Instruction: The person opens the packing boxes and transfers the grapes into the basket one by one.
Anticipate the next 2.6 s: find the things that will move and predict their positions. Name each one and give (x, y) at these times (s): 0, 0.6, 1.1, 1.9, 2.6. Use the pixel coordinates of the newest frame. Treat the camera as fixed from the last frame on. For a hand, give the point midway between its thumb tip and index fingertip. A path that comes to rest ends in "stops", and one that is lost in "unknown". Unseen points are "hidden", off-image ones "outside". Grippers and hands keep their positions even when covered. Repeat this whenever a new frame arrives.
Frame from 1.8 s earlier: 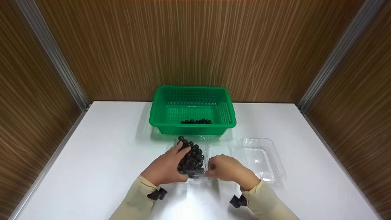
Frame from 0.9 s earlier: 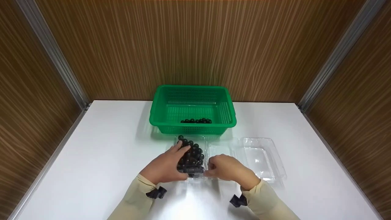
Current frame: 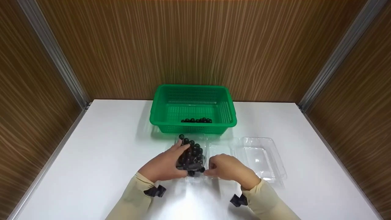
left hand: (191, 157) (191, 158) (192, 158) (193, 157) (185, 141)

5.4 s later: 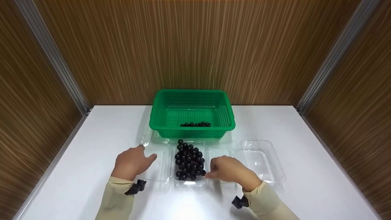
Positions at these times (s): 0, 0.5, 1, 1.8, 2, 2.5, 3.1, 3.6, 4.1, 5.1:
left hand: (153, 151) (163, 150) (177, 161) (176, 162) (176, 162) (176, 162) (176, 162) (178, 163) (179, 163) (182, 165)
right hand: (212, 175) (212, 169) (200, 162) (203, 167) (203, 167) (203, 165) (204, 162) (204, 163) (205, 164) (202, 160)

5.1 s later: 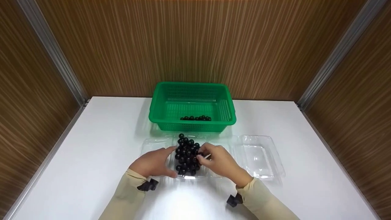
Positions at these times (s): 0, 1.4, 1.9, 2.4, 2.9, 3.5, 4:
bunch of dark grapes: (188, 155) (190, 156) (192, 152) (193, 151) (194, 149) (197, 146) (201, 141)
left hand: (181, 159) (183, 160) (183, 159) (183, 157) (183, 154) (179, 140) (177, 134)
right hand: (202, 155) (204, 144) (207, 141) (209, 139) (210, 138) (213, 135) (218, 132)

